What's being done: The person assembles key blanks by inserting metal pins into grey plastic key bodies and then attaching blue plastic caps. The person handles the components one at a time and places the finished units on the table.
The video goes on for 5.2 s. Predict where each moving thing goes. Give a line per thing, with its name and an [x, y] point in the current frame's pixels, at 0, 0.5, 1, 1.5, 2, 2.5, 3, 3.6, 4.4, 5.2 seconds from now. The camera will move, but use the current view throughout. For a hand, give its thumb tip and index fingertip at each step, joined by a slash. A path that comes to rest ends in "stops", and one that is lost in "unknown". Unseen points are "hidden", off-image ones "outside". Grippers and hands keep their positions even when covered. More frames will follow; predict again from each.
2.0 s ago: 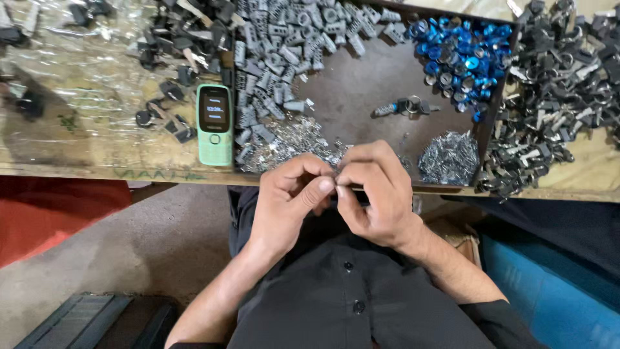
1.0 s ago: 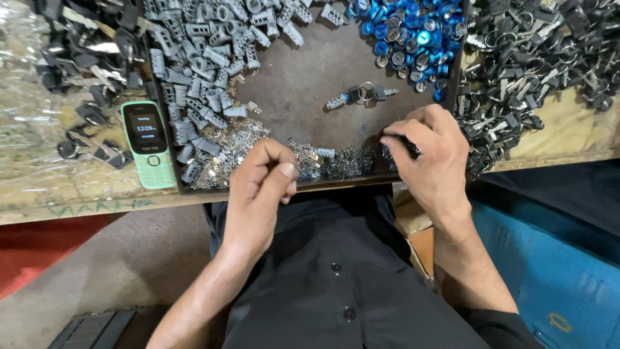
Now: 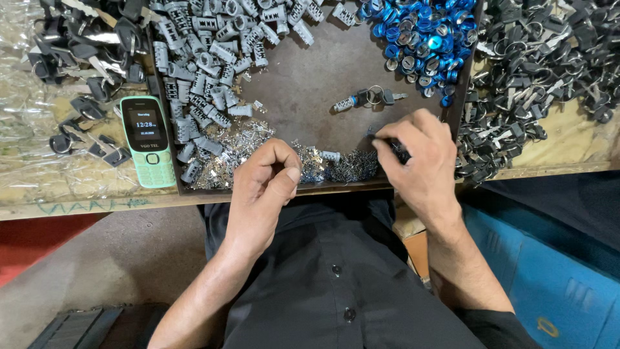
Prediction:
small dark lock insert: hidden [356, 173] [346, 173] [350, 179] [346, 177] [349, 180] [345, 176] [346, 178] [345, 182] [340, 180]
left hand: [295, 171]/[292, 178] [297, 172]/[294, 177] [338, 170]/[335, 174] [339, 177]/[339, 181] [338, 178]/[337, 179] [341, 178]/[340, 183] [334, 176]/[334, 180] [335, 179]/[333, 181] [339, 186]/[328, 188] [335, 182]/[325, 185]
right hand: [379, 143]/[383, 135] [369, 139]/[370, 134] [354, 175]/[355, 168] [359, 181]/[356, 174] [354, 180]/[353, 170] [356, 183]/[355, 174] [352, 180]/[351, 173] [352, 180]/[353, 176] [353, 185]/[352, 179] [346, 187]/[344, 173]

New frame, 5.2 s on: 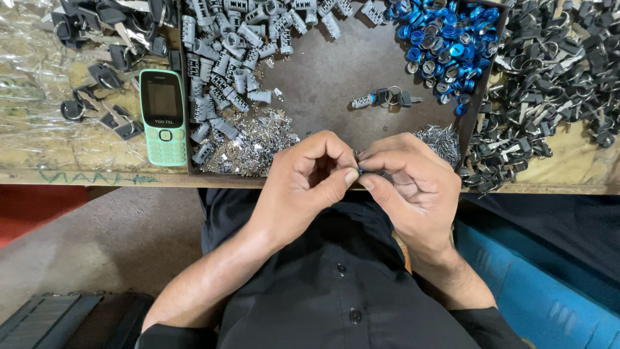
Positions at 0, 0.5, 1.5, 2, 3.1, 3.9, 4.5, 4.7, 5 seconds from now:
small dark lock insert: [359, 172] [361, 177] [360, 180] [358, 184] [361, 195] [355, 186] [360, 179] stops
left hand: [355, 172]/[344, 175] [355, 179]/[348, 176] [353, 180]/[342, 181] [350, 183]/[340, 184] [355, 189]/[348, 192] [345, 181]/[347, 184] [351, 176]/[347, 182] stops
right hand: [365, 179]/[365, 165] [363, 182]/[367, 178] [369, 188]/[369, 180] [364, 191]/[366, 180] [364, 192]/[374, 187] [350, 177]/[368, 181] [371, 179]/[371, 171] stops

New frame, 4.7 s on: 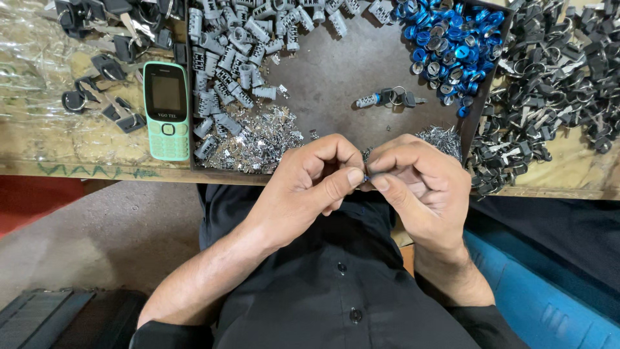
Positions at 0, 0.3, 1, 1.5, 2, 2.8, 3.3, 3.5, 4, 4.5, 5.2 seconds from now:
small dark lock insert: [366, 177] [368, 177] [352, 164] [354, 166] [384, 180] [391, 175] [383, 176] [382, 178] [374, 170] [355, 162] [289, 153]
left hand: [360, 173]/[354, 179] [361, 176]/[355, 180] [350, 163]/[347, 165] [348, 163]/[347, 165] [380, 177]/[374, 181] [383, 170]/[383, 176] [379, 175]/[371, 177] [376, 178]/[370, 178] [369, 169]/[361, 169] [346, 159]/[343, 161] [283, 151]/[285, 156]
right hand: [377, 177]/[376, 168] [374, 178]/[375, 169] [428, 146]/[435, 132] [461, 161]/[468, 155] [470, 154]/[466, 156] [393, 176]/[411, 171] [378, 178]/[398, 174] [376, 176]/[398, 169] [372, 168]/[388, 162] [359, 158]/[371, 153] [281, 40]/[276, 24]

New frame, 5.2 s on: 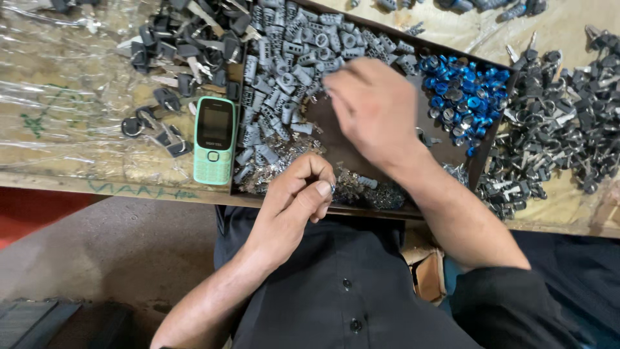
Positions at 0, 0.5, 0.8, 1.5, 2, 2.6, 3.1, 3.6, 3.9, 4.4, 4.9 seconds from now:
small dark lock insert: [332, 188] [360, 193] [371, 197] [379, 199] [382, 207] hidden hidden hidden hidden hidden hidden
grey slotted cylinder body: hidden [368, 186] [380, 194] [383, 202] [386, 210] [391, 194] hidden hidden hidden [390, 199] [389, 223]
round blue cap: hidden hidden hidden hidden hidden hidden hidden [436, 108] [445, 109] [397, 191] [390, 231]
left hand: [328, 186]/[328, 190] [358, 190]/[351, 194] [367, 192]/[360, 197] [377, 204]/[358, 203] [382, 212]/[362, 208] [385, 207]/[395, 191] [353, 189]/[352, 183] [355, 197]/[356, 191] [369, 201]/[369, 196] [391, 209]/[387, 201] [395, 218]/[394, 173]
right hand: [328, 89]/[328, 77] [364, 195]/[368, 169] [375, 192]/[378, 175] [384, 194]/[395, 188] [386, 210]/[399, 198] [371, 205]/[405, 189] [433, 129]/[440, 121] [443, 112]/[445, 102] [443, 117]/[449, 117] [401, 202]/[405, 179] [371, 239]/[390, 201]

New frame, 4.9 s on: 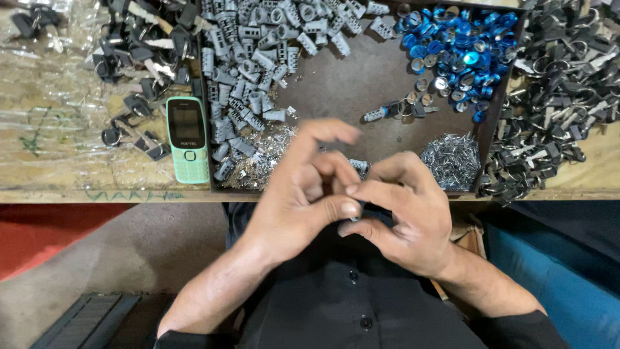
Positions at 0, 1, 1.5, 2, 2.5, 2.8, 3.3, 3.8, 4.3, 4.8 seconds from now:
key ring with black keys and a blue-capped cylinder: [401, 109] [375, 205] [361, 233] [364, 222] [367, 178] [347, 94] hidden hidden hidden hidden
grey slotted cylinder body: [354, 208] [341, 178] [340, 184] [339, 190] [357, 144] [319, 120] hidden hidden hidden hidden
round blue cap: [355, 217] [351, 181] [350, 187] [348, 192] [371, 151] hidden hidden hidden hidden hidden
small dark lock insert: hidden hidden hidden hidden hidden hidden hidden [344, 196] [356, 205] [350, 201]
left hand: [354, 203]/[348, 153] [352, 187]/[355, 168] [337, 218]/[353, 194] [333, 205]/[338, 184] [342, 217]/[318, 160] [283, 176]/[279, 166] [287, 176]/[287, 173] [338, 209]/[335, 203] [352, 212]/[350, 204] [344, 203]/[343, 203]
right hand: [343, 227]/[356, 185] [381, 194]/[376, 180] [355, 222]/[363, 176] [356, 207]/[362, 189] [385, 158]/[387, 139] [335, 113]/[326, 101] [309, 147]/[308, 142] [353, 203]/[358, 196] [363, 205]/[364, 195] [385, 187]/[395, 171]

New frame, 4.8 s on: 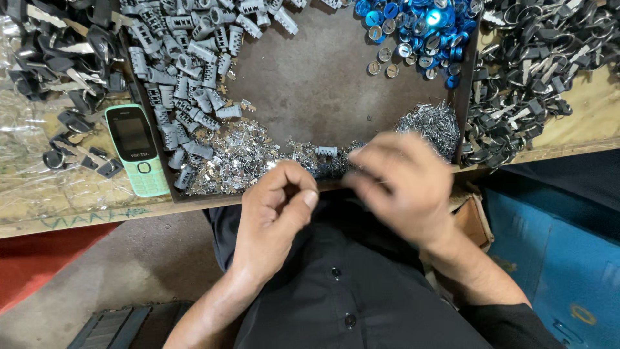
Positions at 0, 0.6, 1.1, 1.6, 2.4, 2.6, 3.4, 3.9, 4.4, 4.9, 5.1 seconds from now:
small dark lock insert: [317, 194] [321, 191] [330, 186] [329, 180] [325, 179] [325, 179] [323, 187] [315, 188] [316, 187] [283, 178] [271, 177]
left hand: [311, 197]/[309, 197] [318, 195]/[313, 197] [326, 189]/[321, 189] [324, 186]/[319, 189] [323, 181]/[319, 181] [322, 181]/[320, 180] [314, 184]/[313, 187] [309, 185]/[305, 186] [311, 190]/[303, 192] [280, 180]/[279, 182] [264, 176]/[266, 180]
right hand: [353, 173]/[360, 155] [382, 132]/[385, 126] [335, 188]/[340, 179] [342, 182]/[340, 174] [432, 146]/[433, 136] [446, 144]/[448, 135] [328, 198]/[335, 186] [318, 196]/[326, 185] [312, 193]/[327, 180] [332, 150]/[342, 127] [324, 161]/[318, 142]

